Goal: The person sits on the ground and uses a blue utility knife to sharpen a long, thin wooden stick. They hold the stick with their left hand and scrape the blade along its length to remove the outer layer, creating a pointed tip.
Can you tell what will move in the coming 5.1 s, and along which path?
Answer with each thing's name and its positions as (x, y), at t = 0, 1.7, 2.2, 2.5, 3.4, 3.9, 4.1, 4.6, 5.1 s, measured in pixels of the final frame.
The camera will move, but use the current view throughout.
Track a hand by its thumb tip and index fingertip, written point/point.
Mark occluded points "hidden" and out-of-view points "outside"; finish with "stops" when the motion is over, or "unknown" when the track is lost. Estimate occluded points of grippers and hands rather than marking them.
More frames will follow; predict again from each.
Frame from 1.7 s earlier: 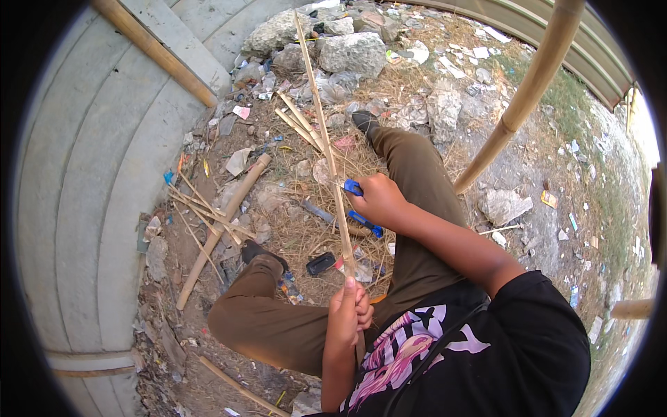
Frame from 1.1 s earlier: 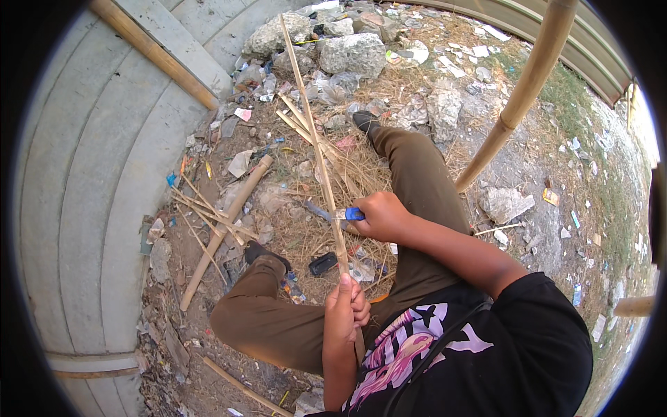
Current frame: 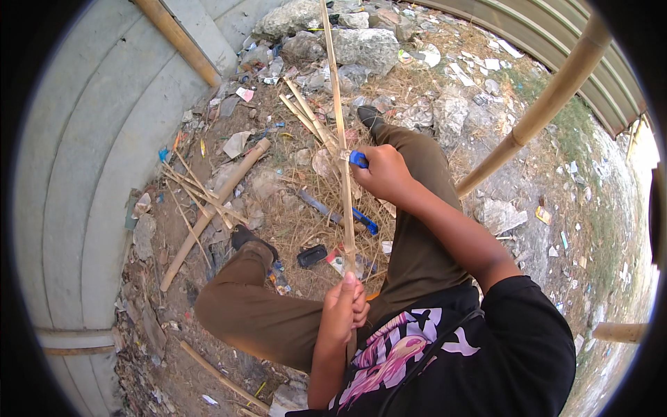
blue utility knife: (360, 160) (367, 196) (368, 189) (364, 232) (371, 217) (372, 218) (370, 207) (364, 211) (367, 148)
right hand: (355, 163)/(362, 168) (366, 203)/(373, 203) (365, 198)/(372, 200) (364, 228)/(371, 227) (365, 218)/(374, 219) (368, 222)/(375, 224) (366, 213)/(373, 216) (362, 218)/(368, 218) (368, 156)/(374, 157)

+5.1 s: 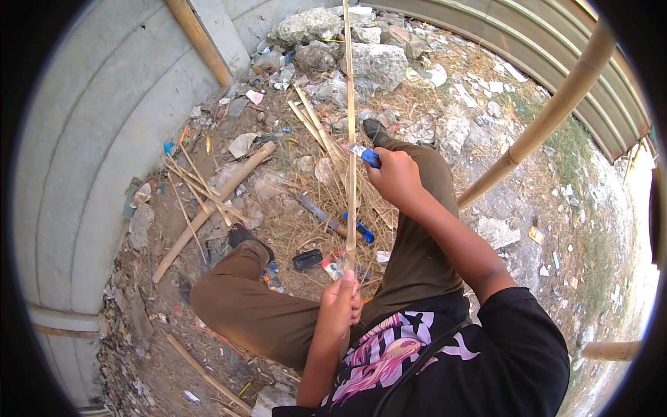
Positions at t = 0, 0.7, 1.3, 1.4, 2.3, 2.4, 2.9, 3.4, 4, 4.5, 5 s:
blue utility knife: (371, 157) (369, 176) (370, 213) (372, 213) (371, 187) (363, 220) (370, 204) (371, 207) (368, 221) stops
right hand: (371, 165)/(377, 166) (369, 183)/(374, 183) (368, 211)/(378, 213) (369, 211)/(380, 214) (364, 204)/(372, 205) (361, 218)/(371, 215) (368, 204)/(373, 204) (370, 206)/(376, 209) (366, 217)/(373, 219) (366, 214)/(373, 217) (356, 224)/(363, 225)

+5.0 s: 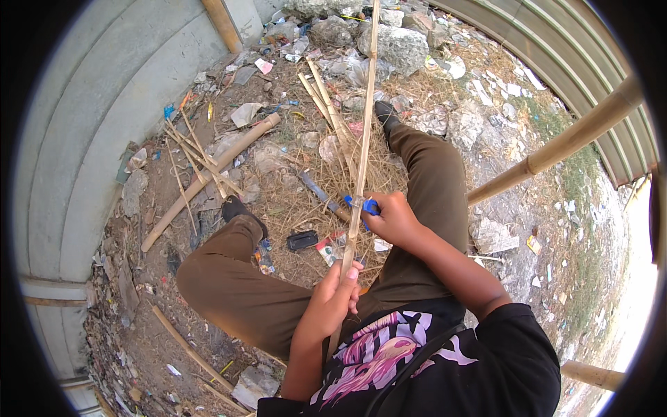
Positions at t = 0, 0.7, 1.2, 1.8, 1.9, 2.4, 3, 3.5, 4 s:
long thin bamboo stick: (363, 167) (365, 182) (355, 175) (368, 184) (367, 185) (365, 179) (370, 183) (337, 178) (375, 180)
blue utility knife: (371, 206) (377, 198) (382, 181) (380, 201) (380, 207) (377, 186) (380, 204) (406, 188) (393, 189)
left hand: (351, 267)/(359, 277) (346, 292)/(353, 308) (343, 291)/(350, 307) (349, 292)/(353, 307) (346, 291)/(351, 306) (348, 289)/(351, 304) (349, 291)/(354, 306) (335, 287)/(344, 302) (347, 291)/(352, 303)
right hand: (361, 212)/(369, 213) (372, 207)/(376, 209) (380, 186)/(383, 189) (380, 209)/(387, 208) (379, 219)/(385, 219) (376, 197)/(381, 195) (378, 212)/(383, 211) (388, 191)/(398, 207) (372, 179)/(365, 183)

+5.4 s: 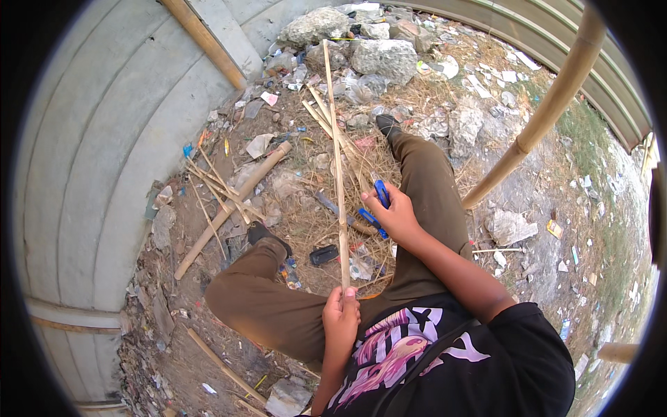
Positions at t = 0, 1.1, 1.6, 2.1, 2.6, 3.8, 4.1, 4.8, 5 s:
long thin bamboo stick: (341, 198) (306, 194) (266, 136) (268, 173) (269, 171) (303, 156) (283, 151) (304, 103) (300, 105)
blue utility knife: (382, 195) (327, 156) (290, 103) (309, 173) (317, 201) (309, 125) (310, 167) (305, 51) (295, 29)
left hand: (349, 290)/(356, 291) (299, 226)/(313, 224) (286, 173)/(296, 187) (294, 212)/(306, 223) (303, 224)/(317, 228) (329, 215)/(345, 231) (313, 214)/(333, 232) (337, 213)/(354, 234) (336, 213)/(353, 233)
right hand: (369, 193)/(373, 196) (303, 170)/(311, 180) (276, 125)/(274, 127) (291, 181)/(311, 188) (302, 192)/(320, 196) (301, 127)/(310, 126) (306, 156)/(308, 154) (309, 57)/(314, 59) (308, 35)/(312, 40)

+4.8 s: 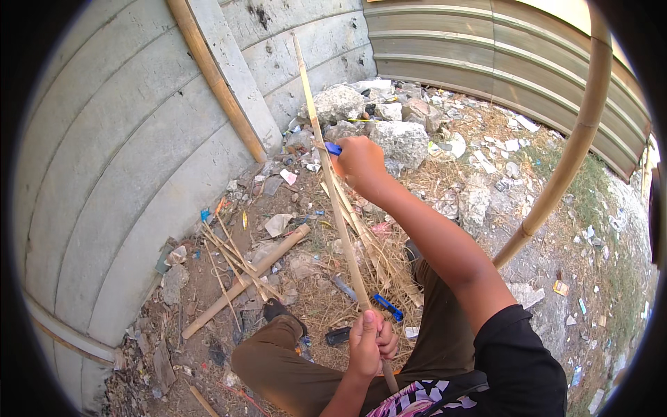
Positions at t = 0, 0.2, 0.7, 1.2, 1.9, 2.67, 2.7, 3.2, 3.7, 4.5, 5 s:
long thin bamboo stick: (336, 208) (333, 211) (319, 227) (342, 216) (355, 210) (342, 226) (343, 226) (361, 220) (365, 216) (363, 229) (353, 227)
blue utility knife: (333, 149) (325, 126) (358, 261) (368, 245) (366, 177) (380, 280) (379, 277) (367, 163) (376, 157) (395, 257) (386, 265)
left hand: (364, 310)/(378, 327) (363, 311)/(378, 326) (349, 312)/(366, 327) (367, 315)/(382, 331) (375, 316)/(389, 332) (365, 324)/(380, 342) (365, 324)/(380, 342) (378, 320)/(391, 337) (379, 315)/(392, 333) stops
right hand: (337, 156)/(341, 158) (337, 134)/(340, 138) (352, 252)/(357, 255) (357, 238)/(363, 239) (355, 180)/(363, 182) (371, 249)/(381, 266) (371, 249)/(380, 265) (360, 164)/(371, 165) (373, 164)/(381, 166) (384, 251)/(392, 257) (378, 240)/(386, 255)

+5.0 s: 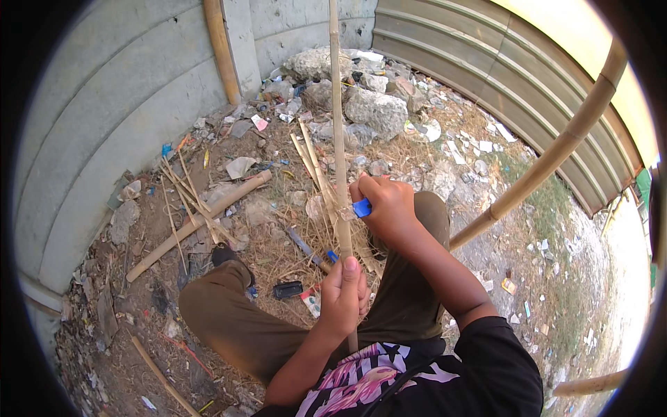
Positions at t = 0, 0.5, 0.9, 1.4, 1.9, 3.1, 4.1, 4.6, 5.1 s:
long thin bamboo stick: (340, 162) (370, 160) (373, 166) (325, 164) (335, 168) (373, 173) (371, 174) (360, 168) (351, 164)
blue utility knife: (363, 208) (384, 104) (388, 60) (346, 223) (360, 257) (385, 216) (382, 220) (376, 250) (368, 231)
left hand: (349, 258)/(356, 280) (370, 260)/(375, 282) (367, 260)/(373, 282) (327, 258)/(344, 283) (339, 274)/(356, 295) (365, 272)/(371, 292) (369, 271)/(374, 293) (362, 270)/(369, 291) (355, 272)/(364, 293)
right hand: (360, 181)/(365, 199) (373, 105)/(383, 113) (379, 67)/(389, 77) (335, 212)/(341, 215) (352, 240)/(358, 248) (373, 204)/(384, 215) (373, 215)/(382, 220) (367, 220)/(378, 232) (356, 207)/(368, 218)

